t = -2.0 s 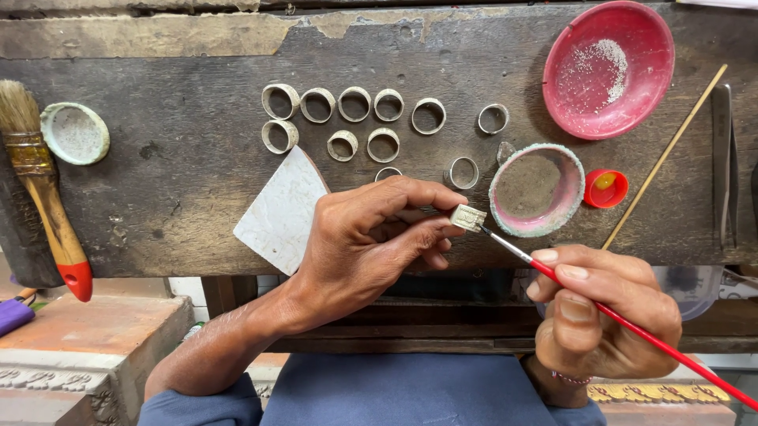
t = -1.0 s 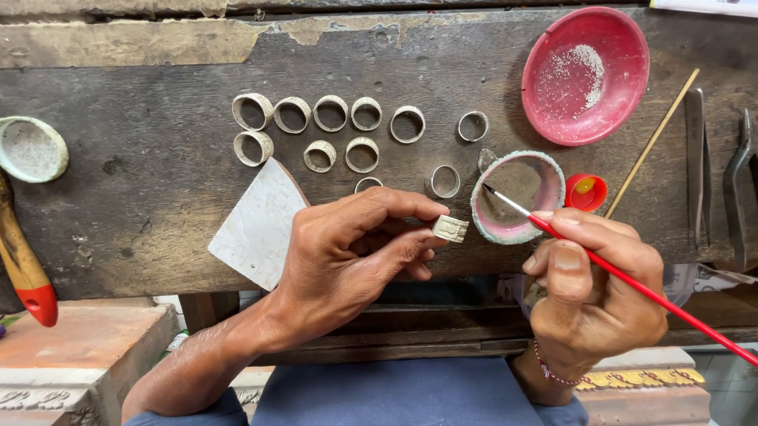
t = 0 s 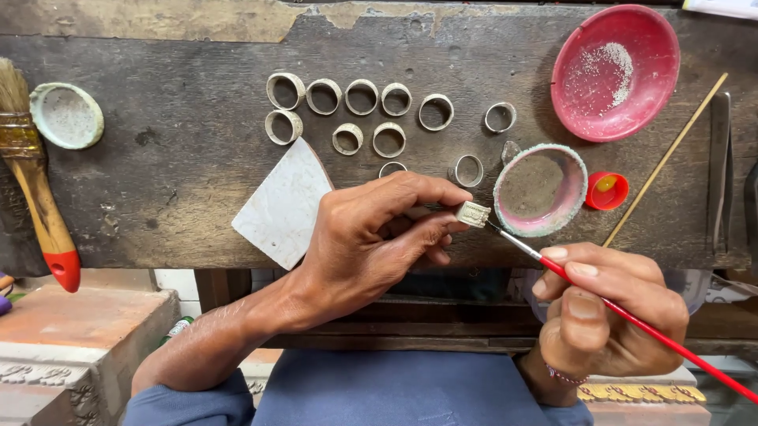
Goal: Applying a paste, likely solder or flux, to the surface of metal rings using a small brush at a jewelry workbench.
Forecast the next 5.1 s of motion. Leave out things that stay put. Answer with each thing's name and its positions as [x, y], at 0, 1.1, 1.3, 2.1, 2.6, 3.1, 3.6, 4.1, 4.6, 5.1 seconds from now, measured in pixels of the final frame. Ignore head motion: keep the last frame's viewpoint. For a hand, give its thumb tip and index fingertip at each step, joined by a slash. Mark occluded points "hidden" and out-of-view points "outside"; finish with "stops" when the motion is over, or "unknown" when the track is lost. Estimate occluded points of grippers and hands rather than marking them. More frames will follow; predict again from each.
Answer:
thin red-handled paintbrush: [623, 312] [621, 313] [621, 314] [642, 272] [639, 260] [635, 264] [623, 312] stops
right hand: [582, 284]/[588, 278] [582, 284]/[582, 276] [578, 284]/[581, 276] [609, 243]/[602, 236] [597, 226]/[593, 220] [607, 240]/[603, 230] [591, 283]/[594, 284] [577, 280]/[582, 276] [579, 281]/[581, 278] [583, 283]/[587, 284]

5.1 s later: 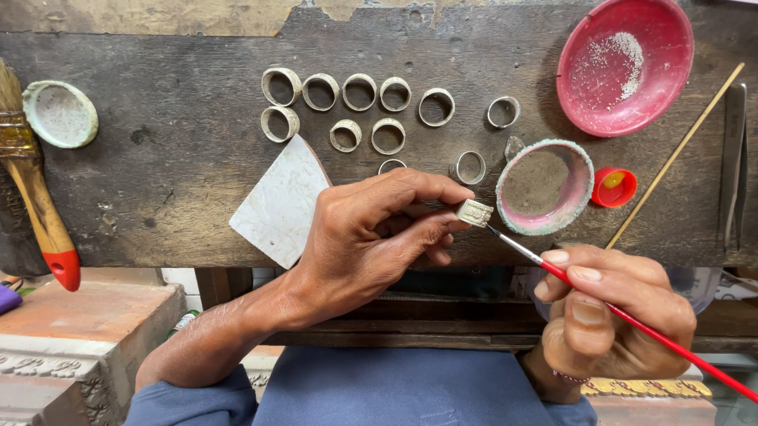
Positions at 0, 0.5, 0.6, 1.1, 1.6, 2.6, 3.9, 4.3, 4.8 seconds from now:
thin red-handled paintbrush: [623, 315] [624, 311] [626, 309] [637, 322] [638, 325] [654, 290] [647, 257] [642, 305] [634, 320]
right hand: [588, 284]/[592, 284] [601, 299]/[592, 280] [604, 300]/[602, 278] [611, 310]/[600, 292] [599, 308]/[593, 278] [624, 267]/[620, 249] [612, 229]/[602, 217] [620, 282]/[616, 271] [597, 293]/[596, 280]

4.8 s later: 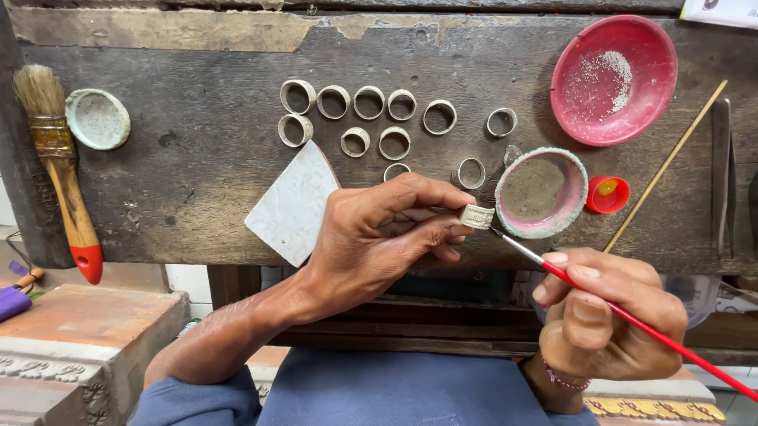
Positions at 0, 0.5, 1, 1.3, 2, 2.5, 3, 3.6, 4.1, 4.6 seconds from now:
thin red-handled paintbrush: [624, 316] [621, 313] [621, 315] [621, 313] [648, 273] [642, 262] [636, 279] [620, 313] stops
right hand: [589, 290]/[589, 280] [585, 290]/[588, 279] [586, 293]/[582, 277] [587, 297]/[586, 278] [605, 237]/[598, 228] [598, 226]/[599, 218] [617, 261]/[610, 249] [586, 285]/[588, 279] stops

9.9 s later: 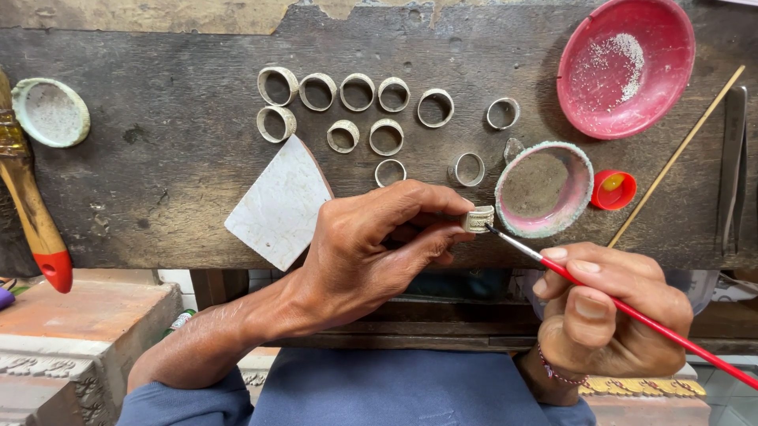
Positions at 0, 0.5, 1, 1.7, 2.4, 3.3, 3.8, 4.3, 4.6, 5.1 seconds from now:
wide patterned silver ring: [478, 219] [478, 220] [479, 220] [480, 220] [476, 217] [474, 218] [473, 217] [472, 216] [474, 215] [463, 215]
thin red-handled paintbrush: [622, 308] [621, 305] [621, 306] [620, 308] [628, 312] [624, 313] [623, 308] [618, 307] [623, 307] [624, 291]
left hand: [462, 236]/[466, 213] [462, 237]/[466, 212] [460, 233]/[465, 211] [461, 233]/[467, 212] [461, 233]/[462, 216] [458, 231]/[460, 217] [460, 231]/[457, 216] [459, 229]/[457, 215] [458, 227]/[459, 215] [460, 233]/[449, 220]
right hand: [593, 287]/[593, 273] [596, 285]/[594, 275] [598, 283]/[594, 275] [593, 293]/[592, 281] [603, 284]/[598, 279] [595, 287]/[593, 277] [594, 286]/[595, 273] [587, 284]/[589, 271] [600, 289]/[597, 276] [617, 285]/[614, 269]

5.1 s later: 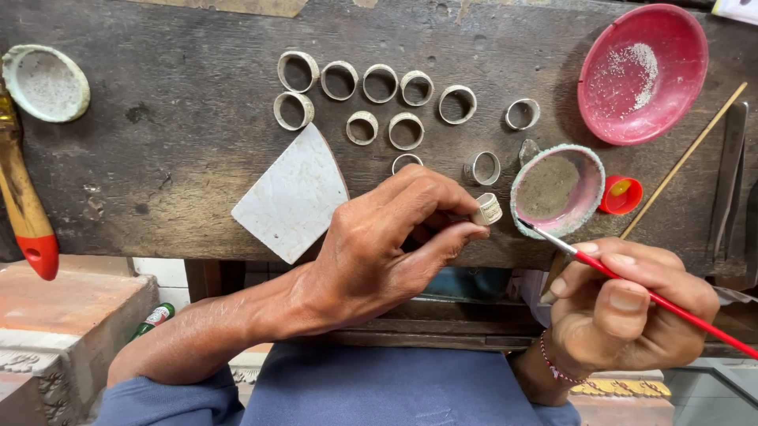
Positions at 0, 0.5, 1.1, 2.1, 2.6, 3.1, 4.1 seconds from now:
thin red-handled paintbrush: [637, 290] [630, 304] [623, 302] [661, 295] [655, 281] [649, 278] [615, 314]
right hand: [632, 283]/[625, 269] [603, 280]/[600, 268] [597, 281]/[596, 269] [624, 265]/[622, 253] [618, 243]/[616, 234] [638, 262]/[635, 253] [582, 281]/[582, 274]

